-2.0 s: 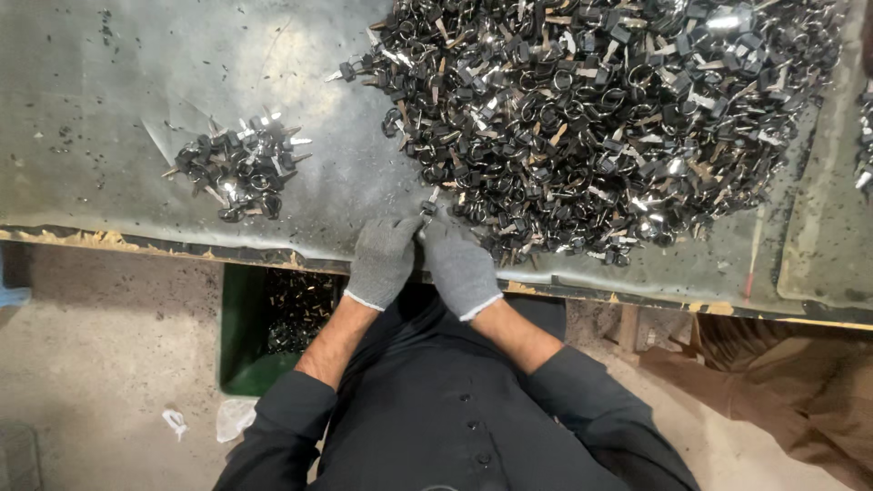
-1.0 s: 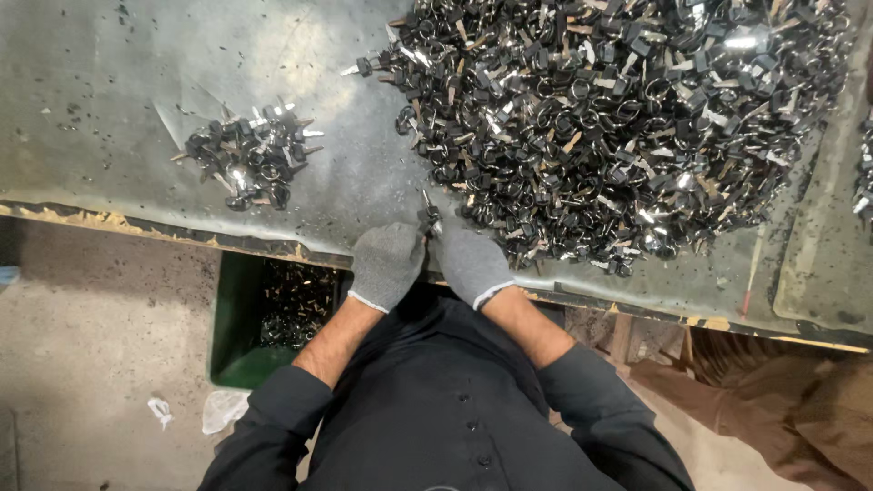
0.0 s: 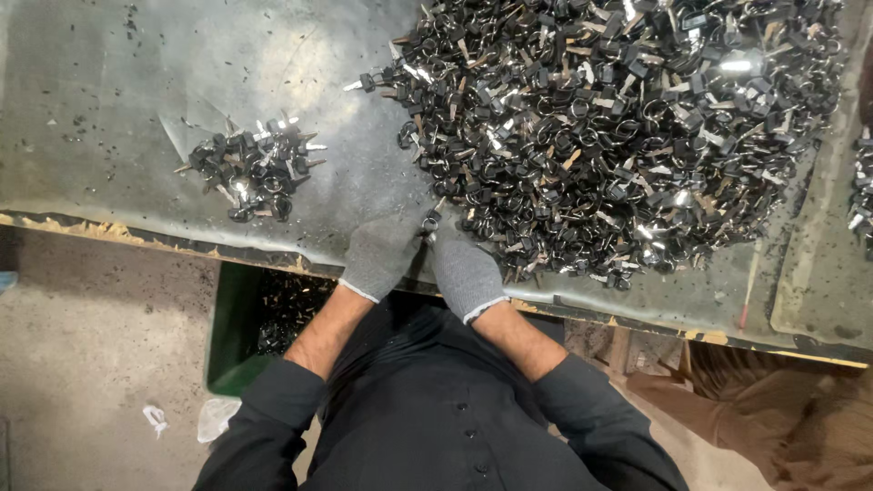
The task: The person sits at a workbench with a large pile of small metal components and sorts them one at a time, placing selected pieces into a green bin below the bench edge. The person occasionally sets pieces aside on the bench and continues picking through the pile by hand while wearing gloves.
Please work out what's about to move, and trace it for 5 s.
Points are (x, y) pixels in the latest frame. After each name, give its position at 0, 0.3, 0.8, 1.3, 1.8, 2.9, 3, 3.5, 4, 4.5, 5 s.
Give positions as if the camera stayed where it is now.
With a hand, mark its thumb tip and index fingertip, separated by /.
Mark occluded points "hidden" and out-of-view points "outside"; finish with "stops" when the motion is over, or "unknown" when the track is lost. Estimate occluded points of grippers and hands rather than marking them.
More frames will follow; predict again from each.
left hand: (423, 229)/(435, 197) (420, 224)/(433, 206) (427, 232)/(439, 212) (411, 241)/(420, 215) (424, 246)/(418, 246) (427, 236)/(432, 201) (427, 236)/(425, 205) (425, 230)/(430, 217) stops
right hand: (439, 242)/(450, 203) (433, 242)/(444, 218) (437, 242)/(446, 232) (439, 250)/(438, 231) (421, 262)/(433, 247) (434, 261)/(437, 247) (436, 260)/(453, 231) (439, 244)/(443, 233) (424, 247)/(429, 243) (438, 242)/(443, 201) (435, 238)/(438, 233)

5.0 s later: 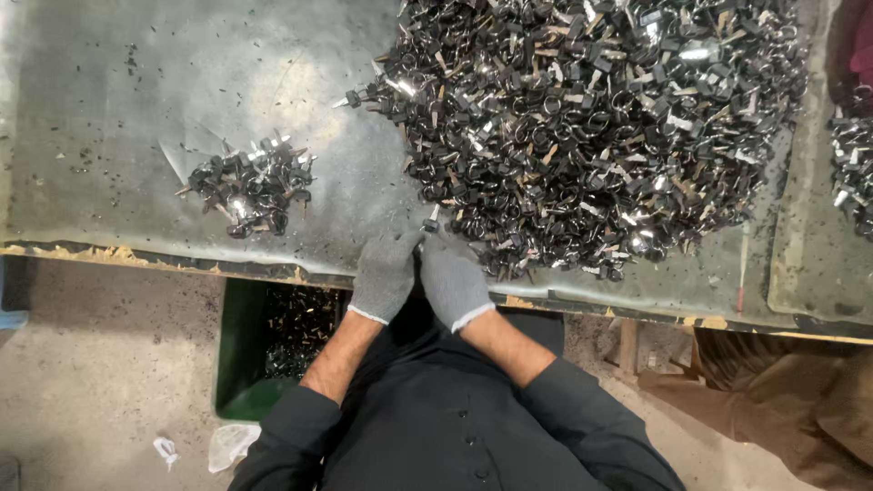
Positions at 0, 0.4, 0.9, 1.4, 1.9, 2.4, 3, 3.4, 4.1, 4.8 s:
black-headed key with ring: (352, 98) (352, 98) (352, 98) (352, 98) (352, 98) (352, 98) (352, 98) (352, 98) (352, 98) (405, 184)
left hand: (412, 240)/(426, 221) (420, 250)/(412, 245) (418, 253)/(413, 249) (430, 264)/(416, 259) (438, 240)/(439, 220) (426, 237)/(431, 220) (415, 234)/(434, 211) (418, 240)/(420, 226) (426, 244)/(418, 237) (416, 202)/(413, 190)
right hand: (429, 243)/(431, 238) (438, 263)/(443, 235) (439, 263)/(442, 249) (431, 259)/(445, 250) (446, 259)/(455, 252) (440, 243)/(450, 240) (431, 246)/(437, 245) (428, 251)/(443, 235) (427, 249)/(448, 242) (426, 268)/(439, 248)

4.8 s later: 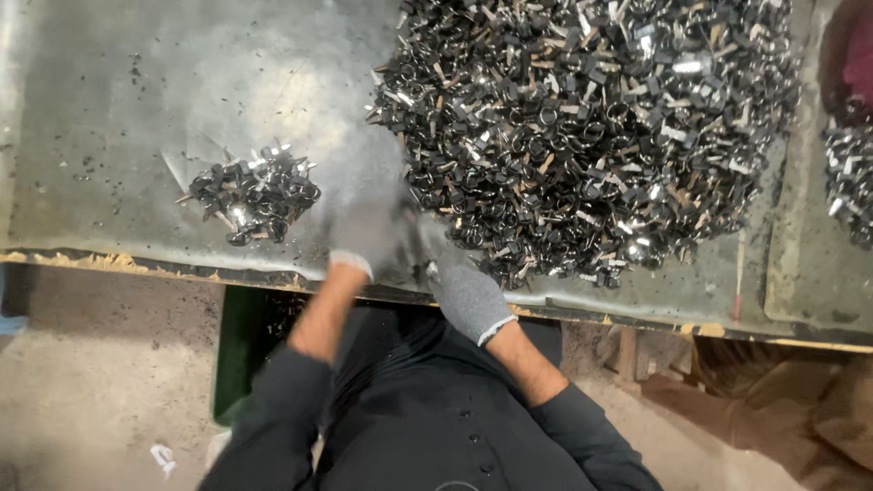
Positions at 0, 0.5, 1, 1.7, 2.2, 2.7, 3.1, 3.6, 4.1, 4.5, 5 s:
black-headed key with ring: (404, 192) (435, 243) (436, 238) (434, 241) (436, 239) (426, 241) hidden hidden hidden hidden hidden
left hand: (414, 210)/(412, 198) (423, 255)/(426, 240) (426, 248)/(427, 235) (425, 251)/(425, 248) (417, 257)/(428, 236) (425, 263)/(417, 266) (425, 248)/(443, 219) (420, 250)/(425, 234) (425, 250)/(425, 243) (417, 251)/(424, 232) (418, 255)/(412, 254)
right hand: (424, 275)/(438, 255) (433, 266)/(446, 259) (444, 260)/(447, 249) (433, 257)/(446, 240) (421, 269)/(431, 258) (442, 269)/(446, 257) (419, 295)/(422, 267) (424, 263)/(435, 245) (433, 254)/(446, 248) (422, 266)/(429, 258) (439, 267)/(443, 236)

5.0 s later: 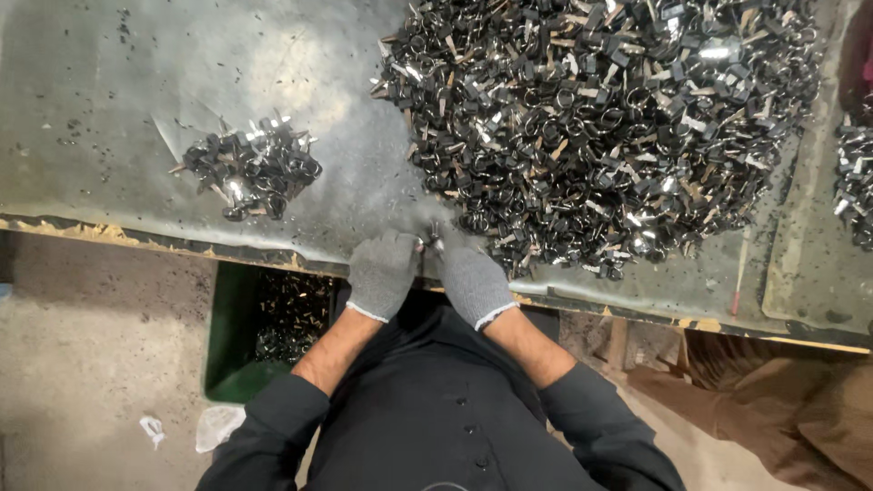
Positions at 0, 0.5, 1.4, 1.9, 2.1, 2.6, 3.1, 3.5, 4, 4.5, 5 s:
black-headed key with ring: hidden hidden (425, 231) (444, 243) (424, 230) (426, 232) (431, 235) (431, 232) (434, 218) (435, 229) (432, 238)
left hand: (419, 238)/(413, 237) (423, 245)/(417, 245) (393, 201)/(400, 179) (443, 240)/(448, 224) (421, 233)/(421, 210) (425, 237)/(422, 223) (425, 233)/(432, 217) (425, 231)/(430, 225) (416, 237)/(432, 212) (422, 241)/(419, 232) (423, 246)/(421, 242)
right hand: (440, 251)/(445, 219) (422, 254)/(435, 222) (429, 258)/(450, 237) (431, 275)/(432, 264) (437, 259)/(442, 229) (451, 242)/(466, 241) (445, 244)/(445, 231) (445, 245)/(448, 235) (440, 255)/(442, 246) (443, 253)/(447, 226) (433, 248)/(451, 228)

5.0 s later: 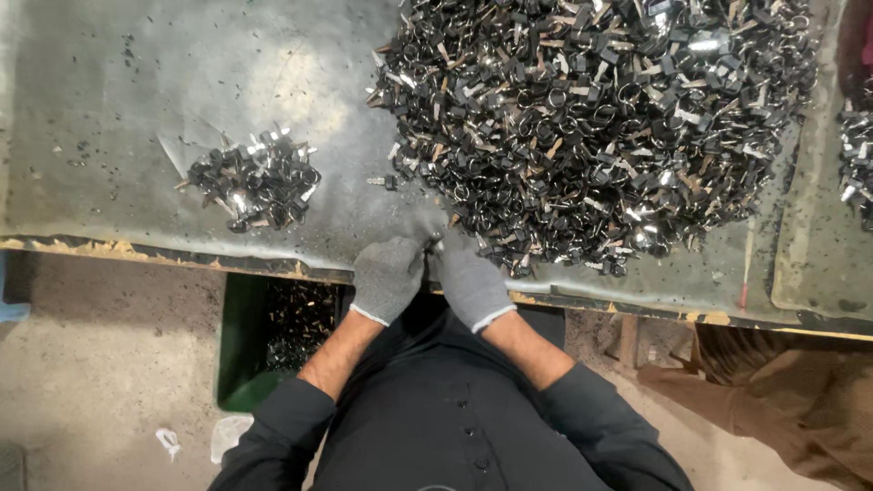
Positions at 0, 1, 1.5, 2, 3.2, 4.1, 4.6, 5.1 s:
black-headed key with ring: (389, 181) (389, 181) (389, 181) (389, 181) (389, 181) (389, 181) (411, 208) (432, 232)
left hand: (425, 250)/(423, 246) (432, 236)/(435, 213) (423, 235)/(427, 223) (426, 232)/(426, 204) (421, 237)/(434, 224) (426, 248)/(418, 249) (399, 176)/(397, 149) (425, 238)/(422, 220)
right hand: (436, 252)/(453, 231) (428, 272)/(431, 233) (432, 248)/(445, 237) (440, 248)/(443, 241) (428, 251)/(439, 239) (435, 250)/(449, 235) (430, 258)/(439, 213) (424, 248)/(440, 235)

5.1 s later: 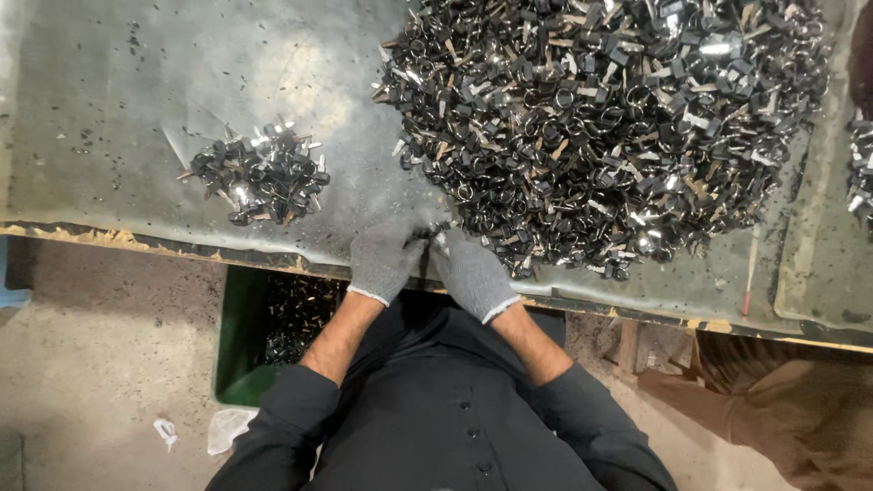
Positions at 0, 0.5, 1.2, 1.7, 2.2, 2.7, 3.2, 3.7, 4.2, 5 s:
black-headed key with ring: hidden hidden hidden hidden hidden hidden hidden (443, 229) (433, 230) (426, 225)
left hand: (427, 236)/(425, 218) (423, 230)/(422, 221) (426, 236)/(425, 228) (424, 239)/(425, 225) (414, 243)/(426, 224) (420, 249)/(415, 245) (422, 254)/(406, 257) (431, 235)/(433, 223) (424, 238)/(425, 223) (421, 242)/(419, 221)
right hand: (425, 246)/(442, 234) (438, 240)/(447, 227) (437, 237)/(439, 226) (429, 242)/(438, 238) (426, 251)/(431, 241) (438, 259)/(438, 248) (426, 262)/(442, 248) (445, 250)/(461, 243) (437, 249)/(452, 229) (419, 252)/(433, 230)

